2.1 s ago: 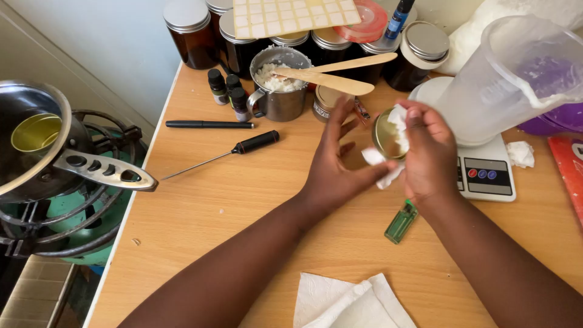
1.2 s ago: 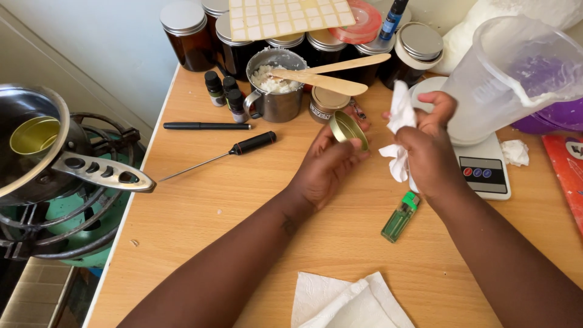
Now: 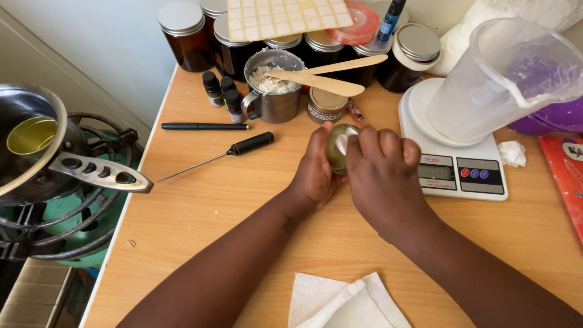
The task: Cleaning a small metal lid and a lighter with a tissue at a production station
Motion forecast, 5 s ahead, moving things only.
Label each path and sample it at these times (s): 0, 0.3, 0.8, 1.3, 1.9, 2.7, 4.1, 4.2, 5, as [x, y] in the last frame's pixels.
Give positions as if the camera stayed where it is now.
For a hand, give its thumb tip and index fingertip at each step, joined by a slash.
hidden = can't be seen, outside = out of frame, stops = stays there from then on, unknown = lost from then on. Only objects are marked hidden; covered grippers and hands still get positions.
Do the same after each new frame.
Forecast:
small gold metal lid: [339, 149] [336, 143] [331, 139] [330, 139] [329, 138] [332, 148] [334, 155] [336, 147] [333, 140]
crumpled white tissue: [345, 140] [339, 170] [391, 105] [377, 131] [399, 108] [342, 139] [348, 144] [367, 136] [328, 164]
left hand: [330, 120]/[355, 138] [323, 118]/[354, 135] [311, 112]/[349, 115] [312, 110]/[344, 113] [312, 112]/[346, 114] [322, 118]/[348, 136] [332, 118]/[360, 130] [323, 116]/[353, 136] [321, 115]/[355, 125]
right hand: [360, 154]/[357, 140] [356, 164]/[329, 166] [399, 109]/[397, 93] [378, 127]/[377, 121] [406, 112]/[416, 96] [352, 165]/[344, 136] [358, 148]/[351, 129] [374, 128]/[366, 106] [358, 168]/[345, 184]

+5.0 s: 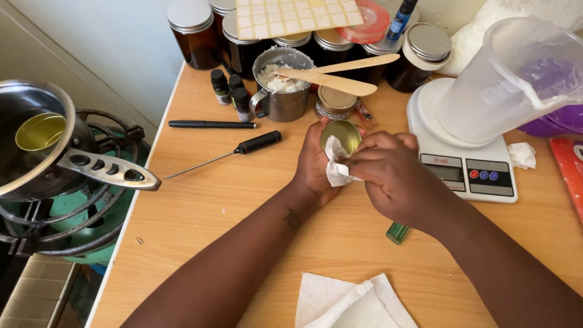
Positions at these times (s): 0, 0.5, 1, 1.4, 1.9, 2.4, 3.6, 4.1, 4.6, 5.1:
crumpled white tissue: [337, 164] [346, 142] [348, 129] [347, 143] [359, 132] [392, 142] [355, 149] [357, 137] [350, 135] [381, 129]
left hand: [329, 114]/[363, 125] [331, 119]/[354, 133] [323, 115]/[355, 137] [322, 119]/[352, 130] [330, 117]/[356, 129] [325, 116]/[361, 130] [338, 122]/[360, 136] [334, 124]/[361, 143] [329, 126]/[360, 135] [328, 116]/[353, 135]
right hand: [367, 168]/[354, 184] [373, 173]/[354, 159] [367, 176]/[333, 143] [373, 175]/[342, 174] [372, 168]/[359, 164] [405, 111]/[409, 108] [365, 168]/[363, 173] [364, 164]/[363, 170] [362, 163]/[355, 165] [387, 134]/[393, 111]

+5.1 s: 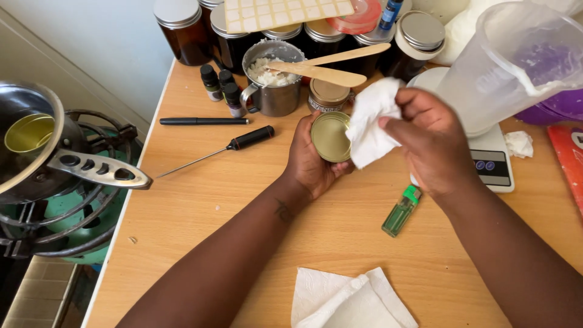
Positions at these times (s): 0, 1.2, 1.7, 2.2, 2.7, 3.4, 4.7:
small gold metal lid: [332, 137] [332, 145] [336, 134] [339, 143] [342, 143] [339, 136] [335, 136]
crumpled white tissue: [373, 121] [341, 126] [335, 153] [348, 156] stops
left hand: [320, 109]/[345, 127] [324, 113]/[350, 131] [320, 114]/[343, 125] [328, 122]/[347, 134] [328, 119]/[348, 137] [326, 113]/[347, 126] [320, 110]/[351, 124]
right hand: [379, 125]/[384, 102] [352, 165]/[335, 143] [348, 166]/[323, 160] [361, 171]/[361, 175] [362, 158]/[357, 156] [371, 165]/[364, 172] [368, 163]/[355, 164]

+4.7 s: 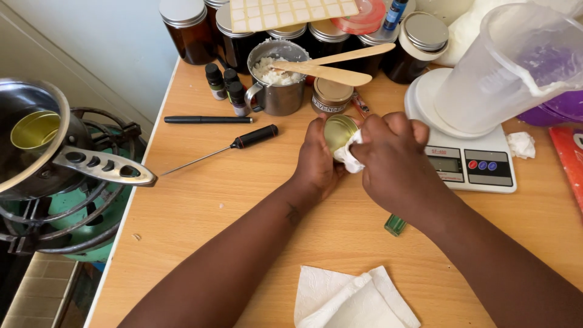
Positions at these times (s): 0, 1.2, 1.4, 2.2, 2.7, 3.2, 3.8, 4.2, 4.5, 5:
small gold metal lid: [340, 135] [336, 133] [335, 133] [343, 142] [335, 141] [326, 146] [326, 147] [340, 140] [339, 143] [335, 148]
crumpled white tissue: [351, 153] [422, 98] [384, 114] [308, 143] [312, 147] [339, 138] [337, 128] [313, 148] [321, 150] [335, 155]
left hand: [325, 109]/[356, 123] [313, 103]/[362, 104] [318, 106]/[357, 101] [285, 109]/[357, 107] [272, 106]/[349, 100] [270, 109]/[344, 110] [276, 108]/[349, 112] [287, 103]/[371, 117] [292, 102]/[370, 126] [288, 105]/[351, 121]
right hand: [372, 161]/[359, 163] [395, 109]/[410, 99] [378, 127]/[377, 117] [316, 202]/[312, 137] [315, 223]/[312, 150] [314, 210]/[340, 136] [313, 194]/[338, 133] [324, 177]/[311, 143] [327, 172]/[318, 135] [323, 171]/[339, 128]

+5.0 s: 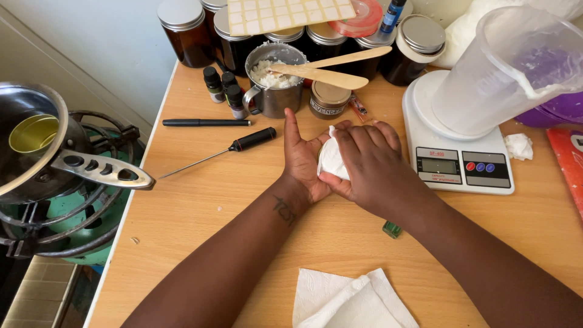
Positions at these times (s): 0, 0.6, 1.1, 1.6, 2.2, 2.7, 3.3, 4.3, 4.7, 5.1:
small gold metal lid: [333, 150] [330, 156] [330, 158] [330, 155] [332, 150] [329, 137] [337, 154] [333, 148] [331, 133] [318, 137]
crumpled white tissue: [332, 158] [343, 153] [342, 155] [330, 167] [334, 173] [362, 136] [344, 141] [341, 149] [370, 155] [387, 134]
left hand: [286, 108]/[348, 124] [281, 106]/[340, 115] [283, 106]/[342, 114] [283, 106]/[347, 113] [283, 106]/[355, 108] [309, 100]/[357, 111] [317, 110]/[360, 120] [294, 106]/[352, 120] [332, 109]/[336, 115] [336, 168]/[300, 128]
right hand: [321, 174]/[337, 130] [366, 168]/[330, 126] [348, 175]/[329, 134] [327, 188]/[315, 151] [337, 186]/[333, 184] [361, 147]/[369, 144] [350, 146]/[337, 126] [327, 173]/[341, 119] [360, 157]/[357, 142] [384, 126]/[392, 139]

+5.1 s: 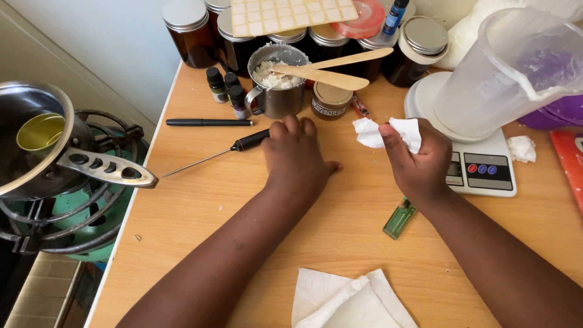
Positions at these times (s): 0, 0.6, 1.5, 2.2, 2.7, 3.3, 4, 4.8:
small gold metal lid: [318, 136] [296, 143] stops
crumpled white tissue: [387, 134] [387, 133] [421, 140] [374, 136] [375, 148] [394, 167] [360, 160] [364, 126]
left hand: [337, 168]/[301, 127] [424, 219]/[405, 134] [404, 206]/[430, 153] [351, 131]/[341, 137] [374, 136]/[350, 116] [398, 189]/[368, 109] [391, 185]/[377, 194] [366, 135]/[360, 148]
right hand: [385, 126]/[392, 139] [410, 104]/[384, 125] [411, 100]/[421, 147] [370, 130]/[355, 119] [394, 127]/[376, 123] [388, 105]/[396, 151] [366, 154]/[370, 159] [370, 131]/[364, 129]

